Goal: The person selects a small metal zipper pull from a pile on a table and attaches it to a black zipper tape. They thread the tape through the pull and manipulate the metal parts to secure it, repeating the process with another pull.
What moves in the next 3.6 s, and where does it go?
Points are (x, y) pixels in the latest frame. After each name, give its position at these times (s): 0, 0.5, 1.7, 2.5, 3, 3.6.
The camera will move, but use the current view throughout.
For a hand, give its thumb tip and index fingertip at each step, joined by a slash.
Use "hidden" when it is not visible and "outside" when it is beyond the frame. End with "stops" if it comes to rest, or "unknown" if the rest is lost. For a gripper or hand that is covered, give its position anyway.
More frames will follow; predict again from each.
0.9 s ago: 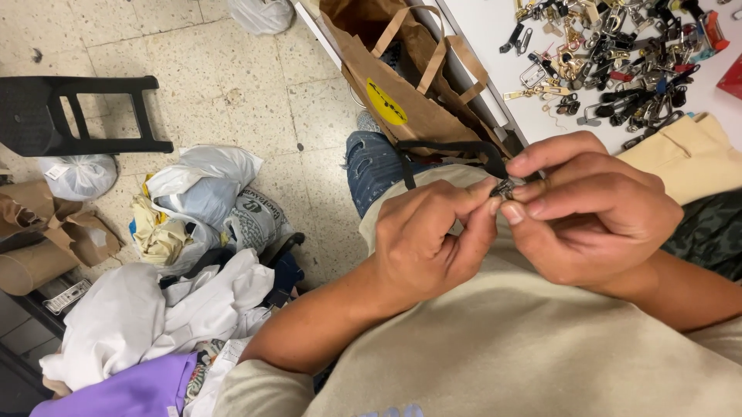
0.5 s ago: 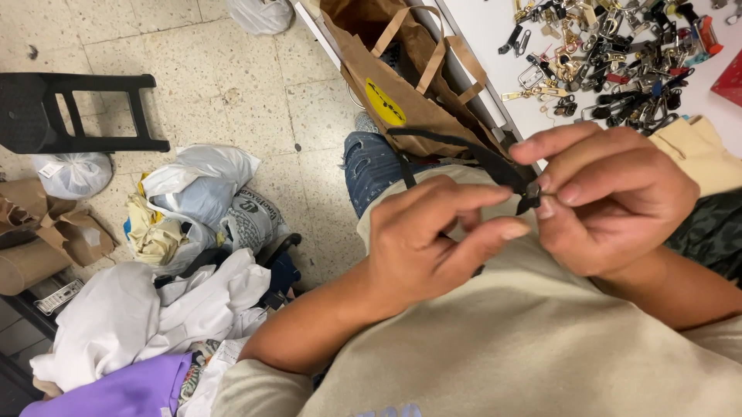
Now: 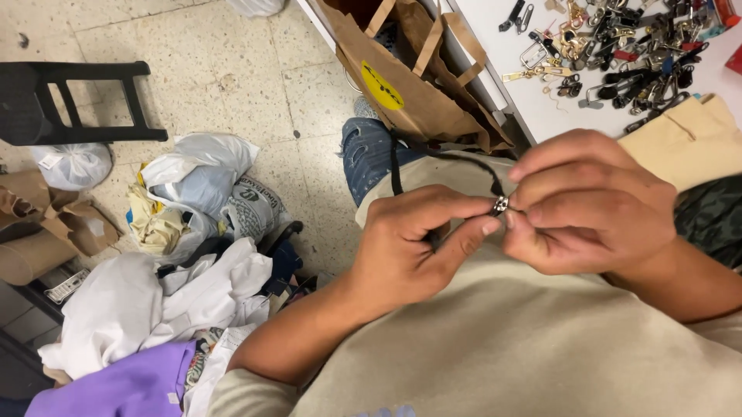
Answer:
black zipper tape: (441, 154) (440, 138) (449, 160) (450, 145) (439, 156) (422, 122)
small metal zipper pull: (501, 205) (510, 214) (516, 206) (493, 182) (475, 191) (477, 180)
left hand: (495, 229)/(493, 210) (496, 230)/(490, 216) (473, 206)/(485, 206) (466, 187)/(435, 135) (457, 178)/(450, 139) (454, 181)/(445, 147)
right hand: (499, 219)/(529, 219) (508, 224)/(539, 247) (529, 231)/(594, 204) (505, 174)/(536, 148) (478, 198)/(504, 189) (477, 193)/(502, 213)

